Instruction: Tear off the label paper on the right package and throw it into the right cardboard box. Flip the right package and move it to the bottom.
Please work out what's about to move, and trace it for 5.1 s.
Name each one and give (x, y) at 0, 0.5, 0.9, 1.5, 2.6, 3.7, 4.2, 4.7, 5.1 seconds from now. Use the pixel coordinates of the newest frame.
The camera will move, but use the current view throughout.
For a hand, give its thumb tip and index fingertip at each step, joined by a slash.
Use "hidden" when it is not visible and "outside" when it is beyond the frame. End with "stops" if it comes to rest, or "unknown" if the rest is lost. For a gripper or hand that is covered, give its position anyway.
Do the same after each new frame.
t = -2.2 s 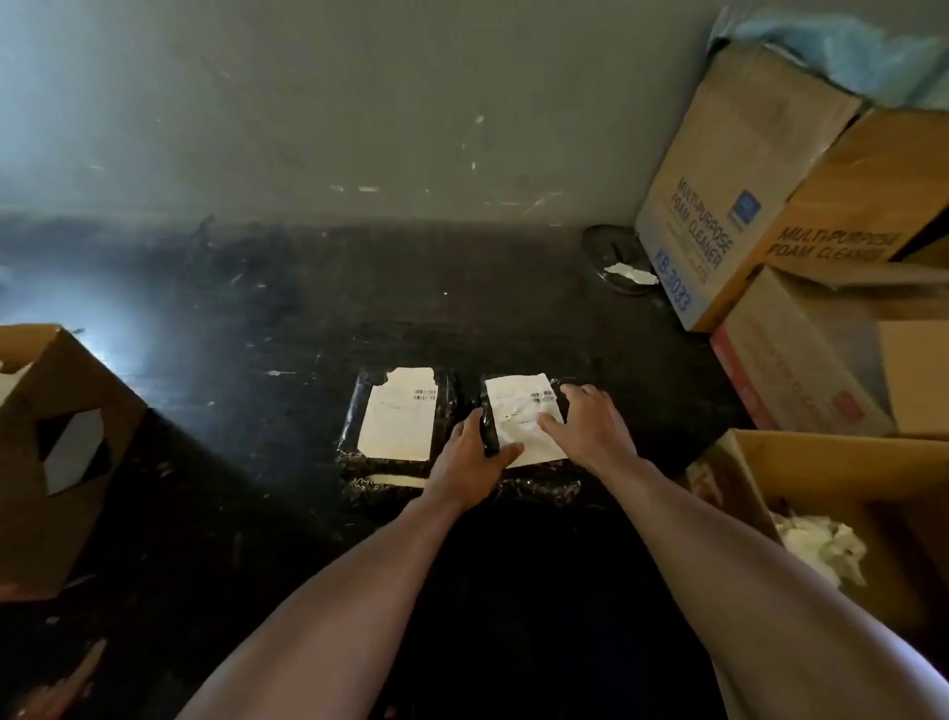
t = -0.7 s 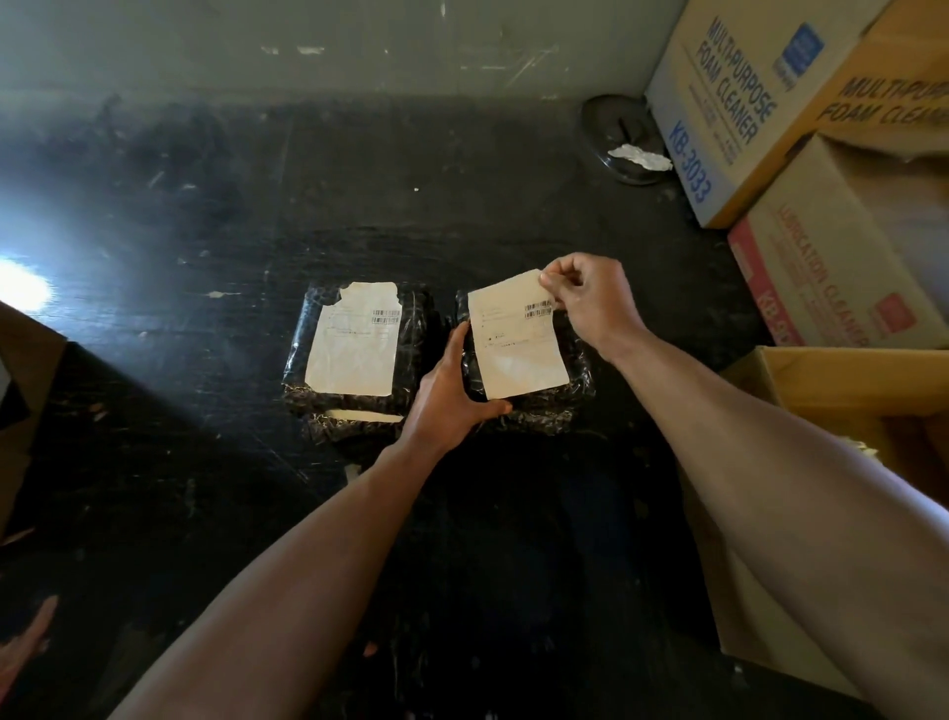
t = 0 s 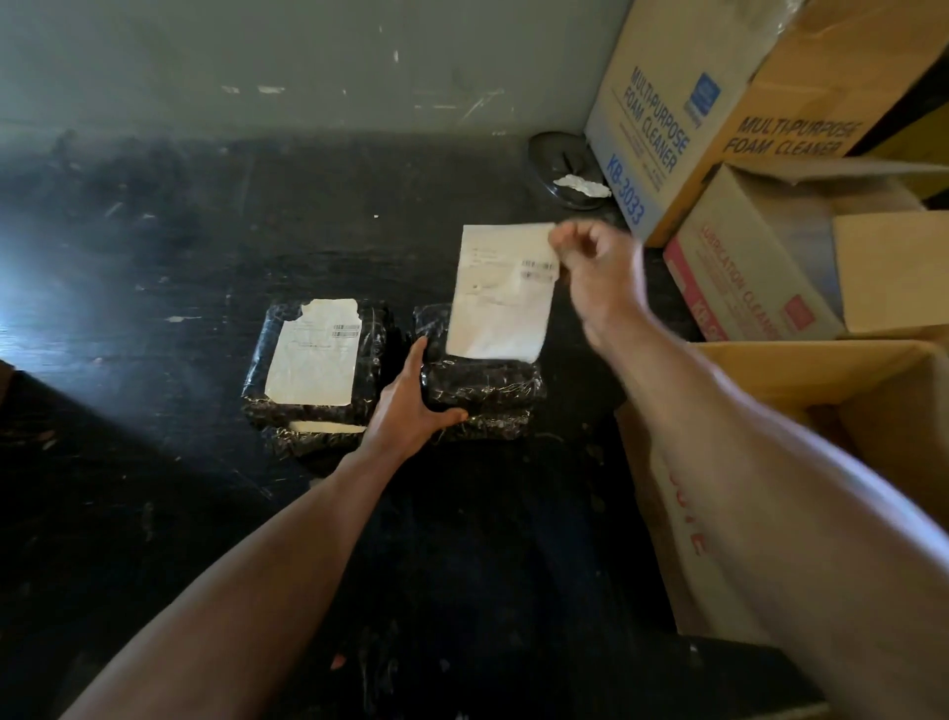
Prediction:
black plastic-wrapped package: (477, 356) (477, 356) (477, 356) (477, 356) (477, 356) (478, 350) (480, 397) (479, 544) (477, 555)
white paper label: (503, 292) (581, 311) (706, 333) (814, 487) (806, 512) stops
left hand: (471, 414)/(420, 334) (466, 415)/(423, 343) (553, 446)/(503, 355) (841, 560)/(778, 446) (710, 472)/(629, 383) (482, 389)/(424, 328) (483, 455)/(417, 375) (484, 625)/(415, 528) (483, 636)/(414, 540)
right hand: (557, 238)/(552, 241) (630, 253)/(628, 259) (779, 288)/(787, 305) (920, 495)/(924, 489) (865, 428)/(870, 441) (498, 366)/(533, 325) (501, 425)/(542, 371) (505, 590)/(547, 521) (502, 601)/(543, 533)

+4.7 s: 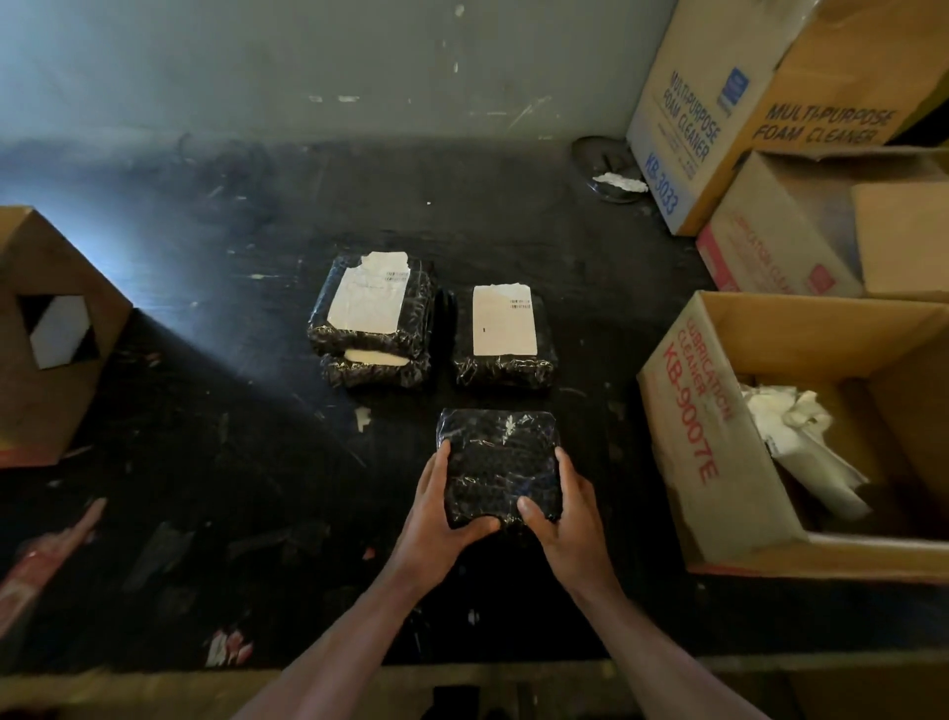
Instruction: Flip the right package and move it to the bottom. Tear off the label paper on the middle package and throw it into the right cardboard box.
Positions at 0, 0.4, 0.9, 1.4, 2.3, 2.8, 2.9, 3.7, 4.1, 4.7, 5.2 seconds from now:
white paper label: (504, 319) (504, 319) (504, 319) (504, 319) (504, 319) (507, 323) (508, 322) (513, 315) (538, 216) (623, 294) (836, 403)
left hand: (499, 523)/(443, 439) (497, 536)/(442, 452) (499, 537)/(444, 453) (492, 414)/(436, 364) (500, 371)/(455, 309) (498, 372)/(459, 310) (497, 373)/(461, 312) (497, 376)/(464, 317) (496, 377)/(465, 318) (551, 364)/(508, 299) (844, 460)/(782, 361)
right hand: (520, 498)/(562, 448) (517, 511)/(558, 461) (518, 510)/(560, 459) (530, 411)/(563, 377) (519, 294)/(526, 281) (519, 282)/(519, 285) (522, 280)/(522, 282) (540, 264)/(537, 268) (583, 163)/(581, 163) (674, 245)/(682, 236) (932, 369)/(936, 371)

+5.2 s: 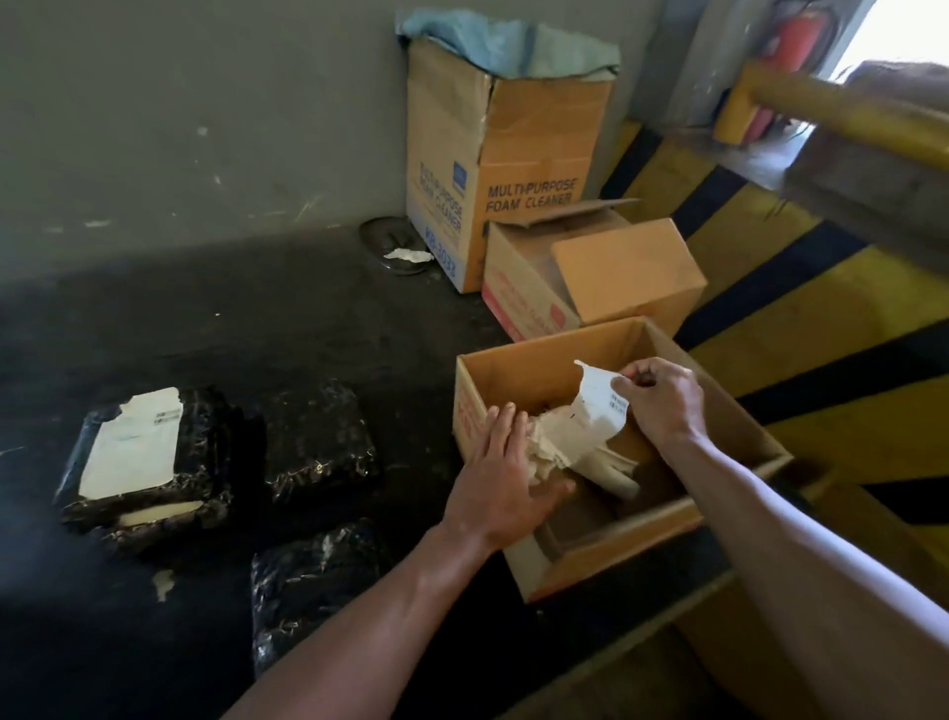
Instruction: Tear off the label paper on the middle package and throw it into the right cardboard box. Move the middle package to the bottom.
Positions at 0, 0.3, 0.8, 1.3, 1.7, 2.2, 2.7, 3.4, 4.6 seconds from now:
black plastic-wrapped package: (317, 441) (317, 441) (317, 441) (317, 441) (317, 441) (320, 435) (315, 448) (312, 575) (334, 569)
white paper label: (587, 414) (607, 462) (623, 464) (623, 464) (623, 464) (623, 464) (623, 464) (623, 464) hidden
left hand: (573, 475)/(521, 404) (569, 483)/(517, 409) (569, 483)/(515, 410) (382, 435)/(319, 406) (300, 449)/(244, 433) (314, 462)/(264, 426) (305, 483)/(246, 434) (293, 658)/(217, 592) (63, 565)/(4, 524)
right hand: (616, 380)/(619, 380) (611, 416)/(627, 412) (602, 440)/(624, 429) (428, 392)/(452, 359) (323, 428)/(358, 390) (322, 439)/(361, 396) (318, 457)/(366, 409) (302, 622)/(364, 531) (225, 502)/(280, 443)

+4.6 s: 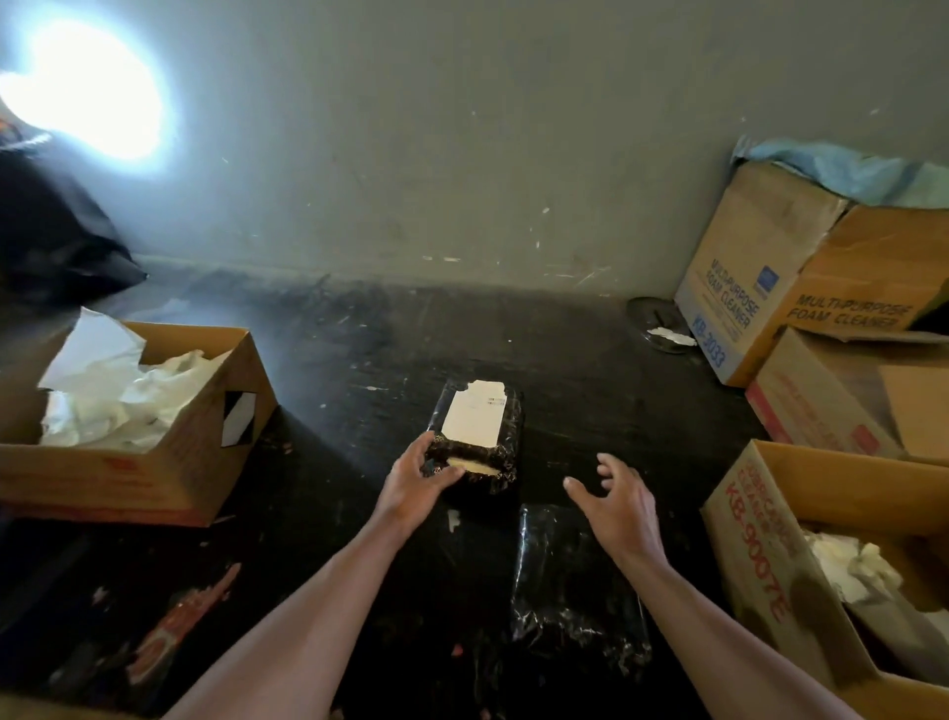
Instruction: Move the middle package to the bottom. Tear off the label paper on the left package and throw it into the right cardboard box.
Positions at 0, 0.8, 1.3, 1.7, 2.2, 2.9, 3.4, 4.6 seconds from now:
white paper label with notched corners: (476, 414) (476, 414) (480, 414) (476, 405) (477, 400) (477, 399) (482, 411) (583, 394)
left hand: (464, 471)/(430, 432) (471, 449)/(439, 390) (471, 453)/(441, 398) (463, 459)/(441, 404) (464, 458)/(440, 403) (463, 455)/(444, 401) (462, 459)/(444, 395) (469, 457)/(440, 402)
right hand: (567, 476)/(602, 451) (493, 390)/(504, 377) (496, 389)/(497, 387) (498, 380)/(496, 378) (498, 377)/(496, 375) (496, 381)/(499, 362) (492, 403)/(502, 394) (585, 388)/(591, 382)

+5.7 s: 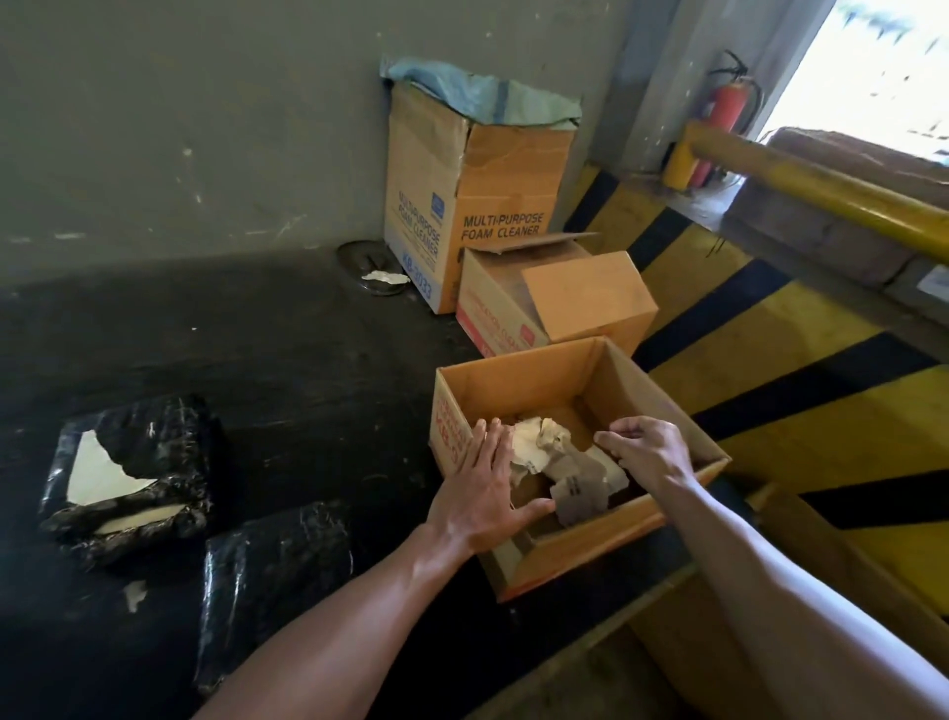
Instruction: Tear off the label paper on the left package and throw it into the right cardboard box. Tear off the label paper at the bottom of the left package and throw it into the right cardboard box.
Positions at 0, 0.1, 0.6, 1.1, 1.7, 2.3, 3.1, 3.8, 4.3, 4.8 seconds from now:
triangular white label scrap: (101, 474) (101, 474) (101, 474) (101, 474) (101, 474) (102, 473) (93, 411) (203, 414) (478, 432) (585, 470)
left hand: (554, 499)/(507, 421) (554, 500)/(506, 420) (338, 447)/(281, 395) (99, 511)/(26, 472) (100, 520)/(47, 466) (100, 516)/(49, 449) (97, 520)/(58, 453) (131, 488)/(87, 424) (442, 447)/(405, 389) (552, 493)/(502, 421)
right hand: (593, 435)/(607, 436) (590, 432)/(603, 434) (441, 388)/(452, 381) (146, 444)/(160, 425) (85, 439)/(89, 433) (90, 425)/(90, 434) (109, 367)/(104, 371) (242, 368)/(237, 366) (517, 389)/(512, 393) (603, 446)/(599, 444)

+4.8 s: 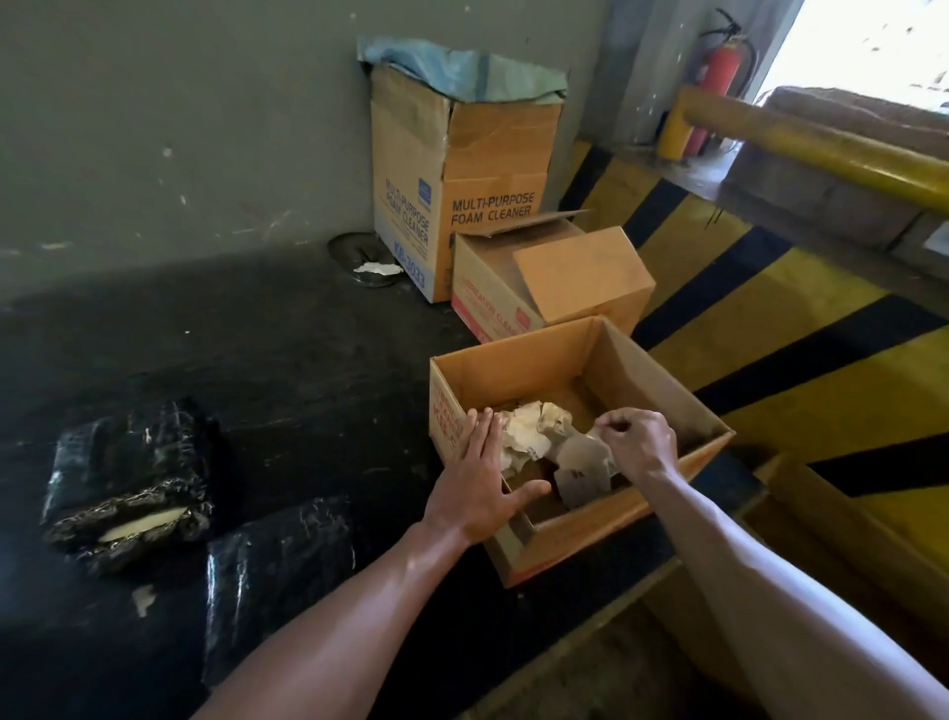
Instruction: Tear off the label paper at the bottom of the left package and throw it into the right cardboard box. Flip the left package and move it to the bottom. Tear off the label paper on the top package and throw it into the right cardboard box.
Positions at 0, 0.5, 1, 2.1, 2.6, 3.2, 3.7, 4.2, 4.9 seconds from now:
black plastic-wrapped package: (129, 469) (129, 469) (129, 469) (103, 503) (57, 640) (120, 681) (127, 684) stops
left hand: (550, 477)/(497, 407) (504, 462)/(443, 401) (152, 453)/(74, 440) (68, 551)/(16, 502) outside outside/(14, 697) (19, 655)/outside (95, 534)/(59, 487) (135, 543)/(90, 473)
right hand: (601, 426)/(598, 425) (549, 397)/(564, 390) (237, 415)/(268, 388) (100, 516)/(178, 448) (38, 679)/(145, 566) (116, 707)/(186, 608) (77, 642)/(152, 557) (158, 473)/(194, 437) (177, 439)/(181, 433)

